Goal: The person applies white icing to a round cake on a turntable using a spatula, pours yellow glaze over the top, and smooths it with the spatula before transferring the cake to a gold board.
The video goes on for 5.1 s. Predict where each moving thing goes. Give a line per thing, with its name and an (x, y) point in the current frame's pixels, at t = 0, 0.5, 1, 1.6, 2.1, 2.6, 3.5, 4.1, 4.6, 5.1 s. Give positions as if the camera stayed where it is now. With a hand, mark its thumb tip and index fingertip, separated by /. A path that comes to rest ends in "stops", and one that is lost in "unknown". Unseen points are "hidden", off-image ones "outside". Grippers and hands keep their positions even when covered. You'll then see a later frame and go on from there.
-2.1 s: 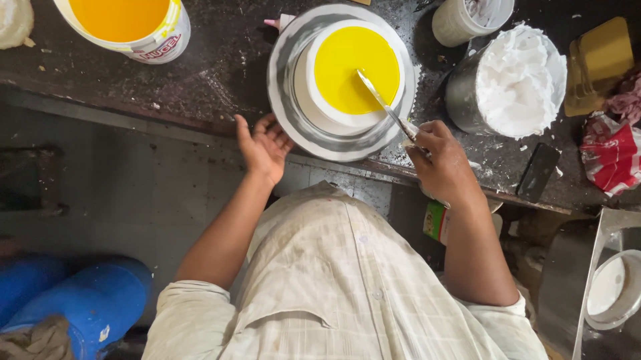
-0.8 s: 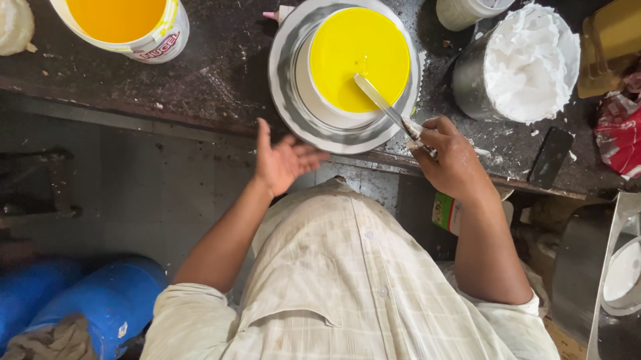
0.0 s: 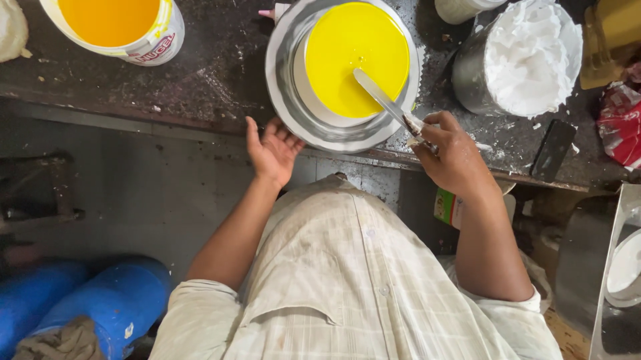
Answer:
metal icing spatula with black handle: (400, 114) (399, 109) (398, 107) (397, 107) (398, 107) (424, 94) (402, 111) (390, 117) (384, 115) (383, 113)
left hand: (249, 121)/(294, 117) (270, 122)/(324, 142) (254, 118)/(298, 123) (274, 119)/(320, 134) (242, 110)/(284, 101) (241, 111)/(281, 111) (283, 56)/(291, 61) (266, 86)/(273, 97) (292, 129)/(293, 133) (306, 147)/(308, 147)
right hand: (416, 149)/(418, 138) (413, 141)/(416, 130) (413, 140)/(415, 127) (413, 140)/(413, 123) (417, 142)/(415, 127) (438, 130)/(434, 108) (403, 145)/(411, 131) (390, 150)/(401, 143) (386, 151)/(395, 143) (386, 150)/(394, 140)

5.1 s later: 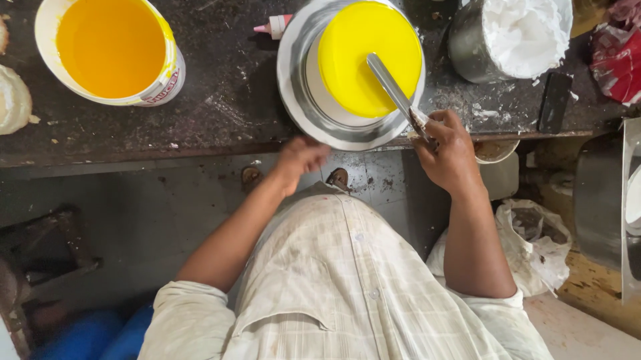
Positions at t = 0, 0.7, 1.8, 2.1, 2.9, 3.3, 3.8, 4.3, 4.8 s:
metal icing spatula with black handle: (406, 107) (402, 109) (391, 118) (333, 95) (161, 87) (214, 116) (372, 116) (402, 100) (400, 103)
left hand: (330, 154)/(330, 153) (309, 135)/(310, 140) (281, 108)/(296, 111) (275, 122)/(296, 125) (137, 163)/(152, 153) (146, 142)/(165, 135) (257, 67)/(260, 63) (320, 152)/(315, 147) (270, 99)/(271, 97)
right hand: (416, 141)/(421, 131) (415, 143)/(420, 133) (407, 152)/(412, 143) (364, 133)/(352, 124) (175, 97)/(186, 108) (225, 128)/(233, 139) (381, 141)/(373, 131) (411, 135)/(411, 126) (406, 139)/(407, 127)

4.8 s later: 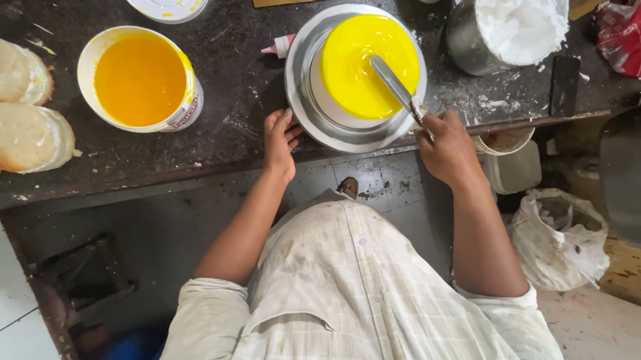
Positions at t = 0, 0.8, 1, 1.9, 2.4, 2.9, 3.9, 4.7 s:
metal icing spatula with black handle: (409, 102) (398, 102) (398, 103) (395, 107) (391, 111) (307, 122) (208, 133) (421, 170)
square gold cake board: (282, 3) (282, 3) (282, 3) (282, 3) (282, 3) (282, 3) (282, 3) outside
left hand: (287, 112)/(288, 110) (286, 119)/(289, 118) (287, 120)/(291, 119) (284, 122)/(294, 121) (277, 121)/(298, 121) (236, 136)/(270, 131) (143, 166)/(171, 151) (296, 14)/outside
right hand: (419, 135)/(418, 124) (409, 134)/(410, 126) (408, 135)/(410, 128) (405, 140)/(406, 128) (403, 144)/(402, 130) (333, 160)/(331, 142) (208, 132)/(209, 140) (390, 210)/(395, 196)

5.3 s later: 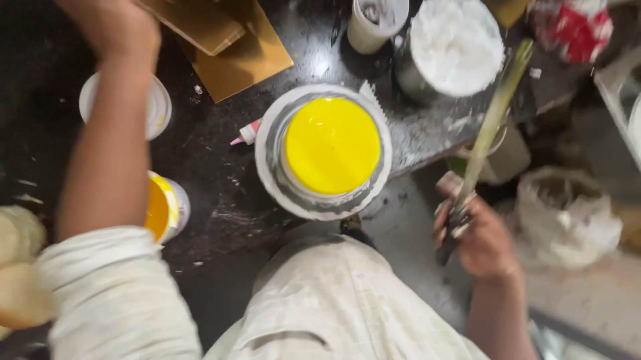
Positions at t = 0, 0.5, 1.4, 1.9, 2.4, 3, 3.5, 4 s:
metal icing spatula with black handle: (478, 160) (404, 118) (429, 151) (401, 179) (384, 212) (368, 317) outside outside
white iced cake with yellow glaze: (330, 146) (330, 146) (330, 146) (330, 146) (322, 220) outside outside outside
square gold cake board: (250, 133) (262, 285) (304, 351) (340, 259) (344, 267) outside outside outside
right hand: (460, 223)/(456, 183) (391, 143)/(390, 127) (443, 174)/(438, 167) (417, 193)/(407, 183) (413, 213)/(386, 202) (387, 297)/(382, 297) outside outside

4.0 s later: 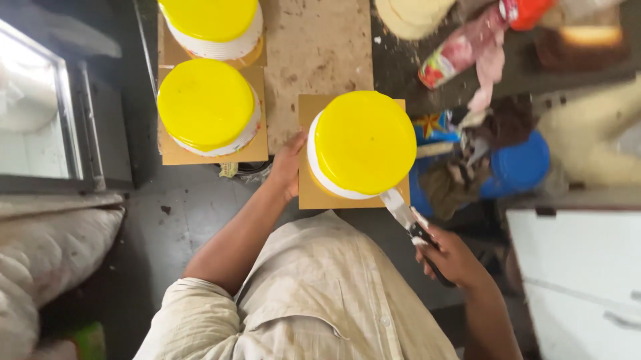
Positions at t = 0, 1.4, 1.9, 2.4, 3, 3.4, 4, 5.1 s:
metal icing spatula with black handle: (398, 208) (434, 127) (409, 123) (406, 125) (406, 125) (406, 126) (410, 151) outside
white iced cake with yellow glaze: (361, 145) (344, 31) (359, 24) (362, 22) (365, 19) (341, 25) (329, 14) hidden
square gold cake board: (354, 152) (343, 43) (351, 37) (353, 33) (355, 29) (339, 32) (328, 25) hidden
left hand: (303, 132)/(323, 132) (321, 78)/(323, 78) (331, 73)/(329, 67) (332, 70)/(330, 62) (333, 66)/(330, 59) (315, 74)/(314, 67) (323, 104)/(331, 97) outside
right hand: (420, 247)/(414, 219) (443, 159)/(443, 141) (421, 152)/(421, 132) (420, 153)/(418, 133) (421, 156)/(419, 136) (421, 156)/(420, 137) (419, 183)/(420, 164) outside

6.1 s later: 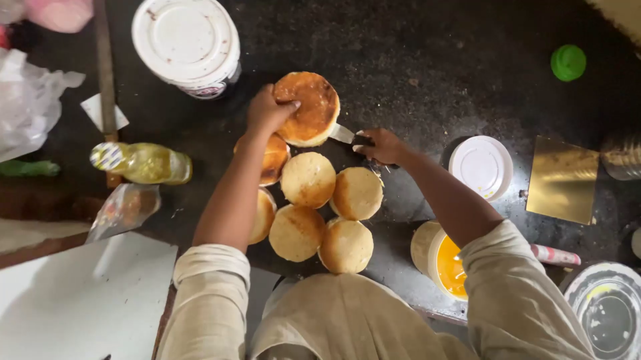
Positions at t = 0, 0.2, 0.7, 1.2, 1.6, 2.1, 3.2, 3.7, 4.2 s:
metal icing spatula with black handle: (343, 134) (345, 129) (541, 251) outside outside outside (609, 357) outside outside
round metal cake turntable: (611, 318) (611, 318) (611, 318) (611, 318) (611, 318) (547, 274) (598, 310) (617, 325) (623, 327)
round sponge cake with browned top: (306, 108) (306, 101) (518, 173) (612, 305) (613, 315) (563, 284) (609, 309) (623, 322) (633, 327)
left hand: (298, 104)/(280, 94) (297, 92)/(282, 83) (543, 176)/(540, 137) (628, 333)/outside (610, 350)/(638, 340) (540, 255)/(533, 250) (572, 348)/(560, 316) outside/(639, 332) (617, 350)/(613, 313)
right hand: (359, 152)/(360, 139) (365, 152)/(360, 140) (537, 289)/(542, 264) outside outside outside outside/(604, 357) outside outside

